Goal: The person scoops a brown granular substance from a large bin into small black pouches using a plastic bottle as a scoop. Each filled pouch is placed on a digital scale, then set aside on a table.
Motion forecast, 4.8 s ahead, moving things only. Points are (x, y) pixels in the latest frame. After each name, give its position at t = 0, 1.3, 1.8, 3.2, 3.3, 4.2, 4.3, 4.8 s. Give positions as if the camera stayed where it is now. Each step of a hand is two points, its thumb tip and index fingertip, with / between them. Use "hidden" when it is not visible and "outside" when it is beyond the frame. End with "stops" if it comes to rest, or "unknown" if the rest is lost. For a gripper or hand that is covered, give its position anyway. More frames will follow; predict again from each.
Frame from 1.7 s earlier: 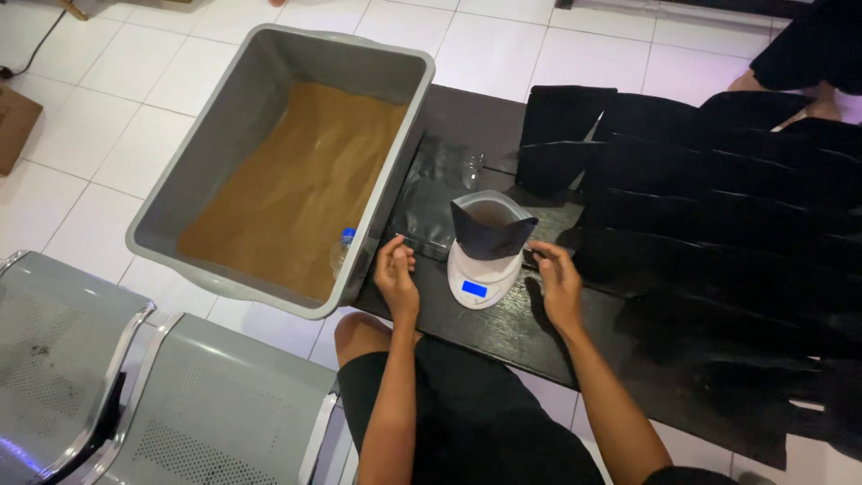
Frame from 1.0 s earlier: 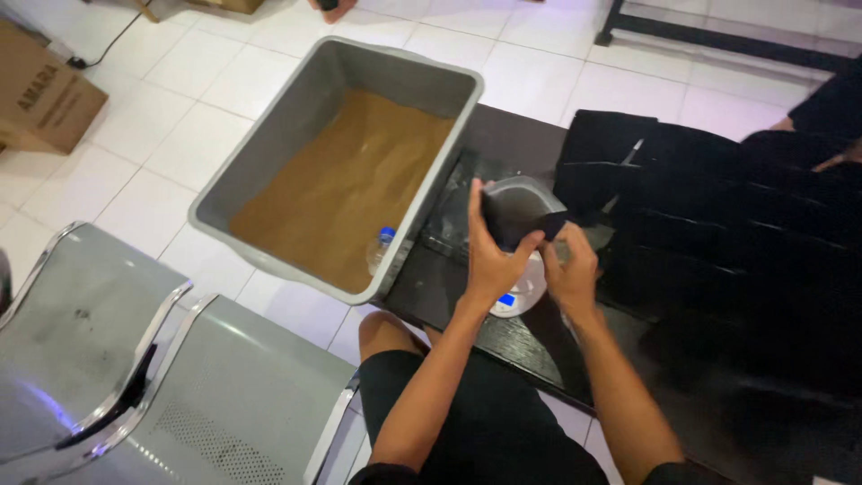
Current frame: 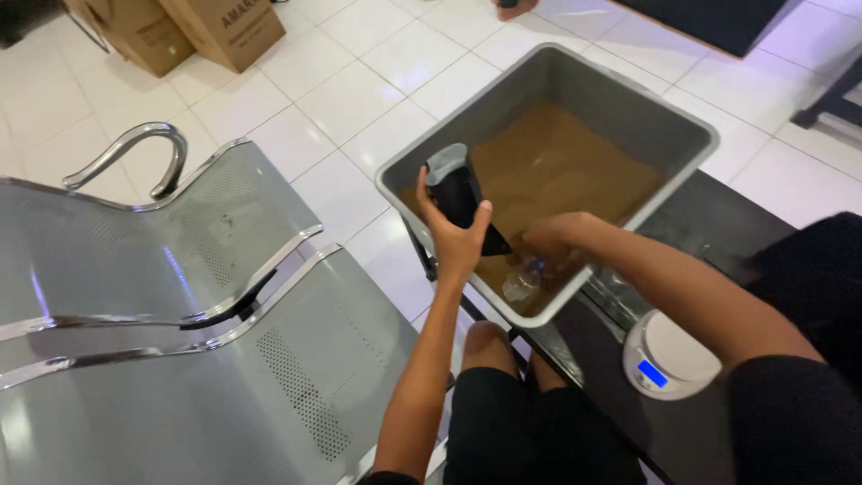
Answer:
black pouch with silver lining: (461, 197) (509, 199) (514, 203) (502, 194) (508, 196) (506, 197) (506, 195) (540, 186)
clear plastic bottle scoop with blue cap: (525, 278) (575, 135) (547, 151) (579, 154) (590, 138) (557, 212) (542, 248) (542, 248)
left hand: (489, 204)/(422, 169) (521, 223)/(488, 157) (527, 227)/(497, 160) (514, 216)/(477, 157) (516, 219)/(484, 157) (520, 222)/(483, 160) (521, 222)/(481, 160) (579, 208)/(519, 145)
right hand: (549, 272)/(539, 257) (592, 148)/(592, 122) (573, 157)/(554, 134) (595, 167)/(587, 139) (609, 152)/(604, 122) (576, 214)/(562, 192) (549, 228)/(540, 195) (557, 215)/(562, 204)

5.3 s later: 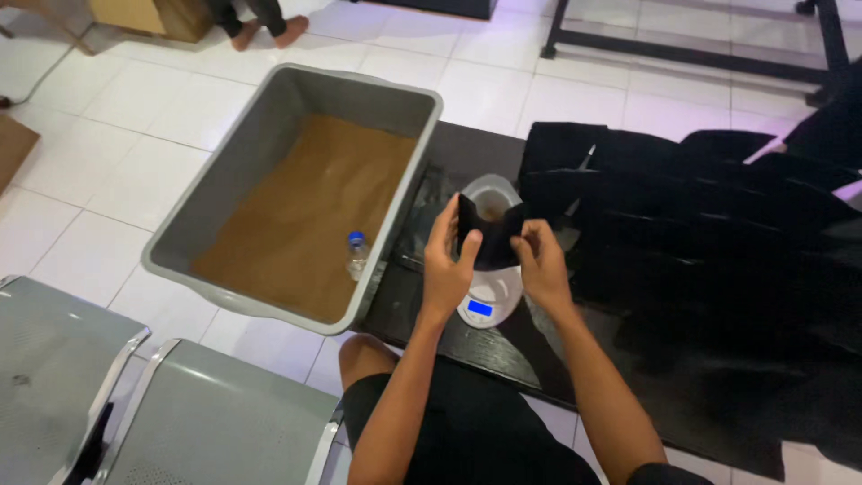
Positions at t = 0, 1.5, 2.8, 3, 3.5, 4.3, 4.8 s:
black pouch with silver lining: (490, 229) (497, 259) (486, 278) (481, 293) (483, 299) (481, 299) (477, 289)
left hand: (478, 233)/(456, 194) (416, 267)/(426, 263) (491, 296)/(478, 281) (482, 291)/(475, 288) (486, 288)/(480, 283) (483, 282)/(480, 283) (451, 272)/(463, 277)
right hand: (517, 240)/(520, 236) (542, 283)/(536, 268) (493, 295)/(505, 278) (490, 294)/(504, 294) (484, 288)/(493, 288) (489, 284)/(490, 284) (489, 287)/(495, 266)

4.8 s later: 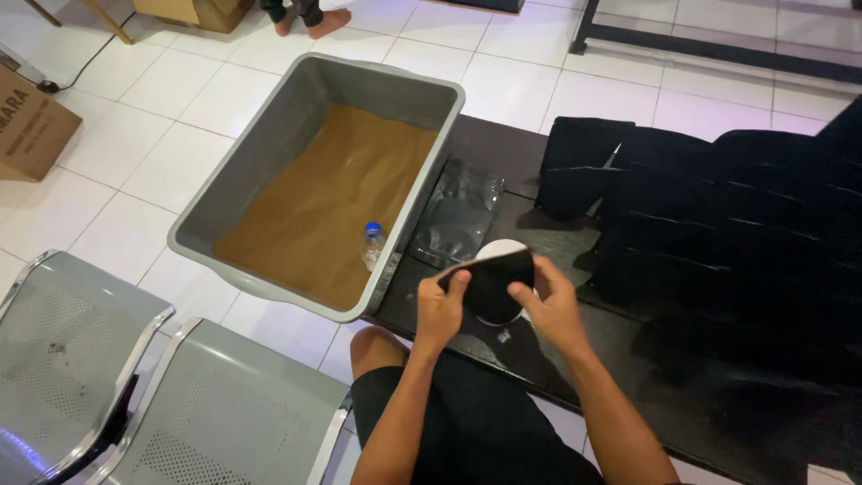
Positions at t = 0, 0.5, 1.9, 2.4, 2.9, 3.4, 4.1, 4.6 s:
black pouch with silver lining: (493, 286) (515, 242) (565, 225) stops
black pouch with silver lining: (457, 216) (457, 216) (457, 216) (466, 198) (483, 203) (486, 208) (436, 225) (434, 229)
left hand: (467, 267)/(479, 273) (505, 259)/(499, 245) (479, 221)/(476, 209) (484, 229)/(473, 221) (455, 200)/(450, 202) (474, 248)/(477, 224) (457, 291)/(448, 247) (463, 267)/(458, 270)
right hand: (505, 284)/(512, 263) (537, 255)/(568, 218) (547, 297)/(547, 282) (552, 293)/(550, 280) (534, 299)/(534, 287) (474, 284)/(490, 239) (449, 295)/(456, 240) (463, 275)/(462, 244)

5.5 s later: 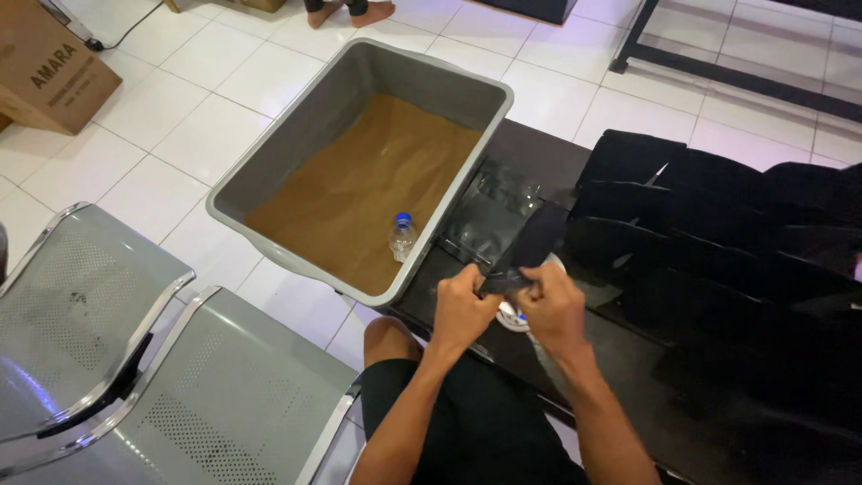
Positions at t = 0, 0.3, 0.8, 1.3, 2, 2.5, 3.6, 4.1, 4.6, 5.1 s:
clear plastic bottle scoop with blue cap: (403, 236) (403, 236) (403, 236) (403, 236) (403, 236) (403, 236) (403, 236) (403, 236) (405, 249) (375, 173)
black pouch with silver lining: (527, 249) (511, 240) (517, 232) (524, 260) (534, 306) (527, 296) (507, 263) (379, 205) (283, 195) (263, 189)
left hand: (489, 285)/(477, 299) (497, 288)/(491, 297) (513, 296)/(507, 292) (547, 335)/(531, 305) (493, 259)/(486, 254) (477, 256)/(475, 265) (522, 314)/(520, 225) (389, 234)/(356, 175) (288, 178)/(240, 180) (278, 176)/(230, 182)
right hand: (526, 285)/(522, 275) (525, 277)/(523, 285) (537, 315)/(524, 286) (566, 304)/(516, 281) (617, 360)/(533, 305) (591, 315)/(537, 300) (536, 298)/(542, 309) (480, 215)/(476, 194) (409, 224)/(403, 224) (393, 168)/(386, 158)

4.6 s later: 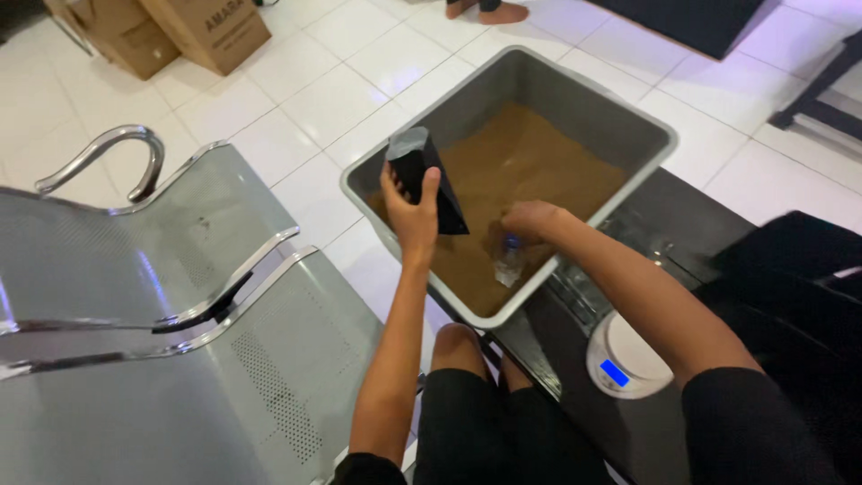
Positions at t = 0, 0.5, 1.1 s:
clear plastic bottle scoop with blue cap: (509, 260) (503, 177) (497, 206)
right hand: (521, 236)/(514, 234) (523, 177)/(518, 165) (507, 223)/(503, 210)

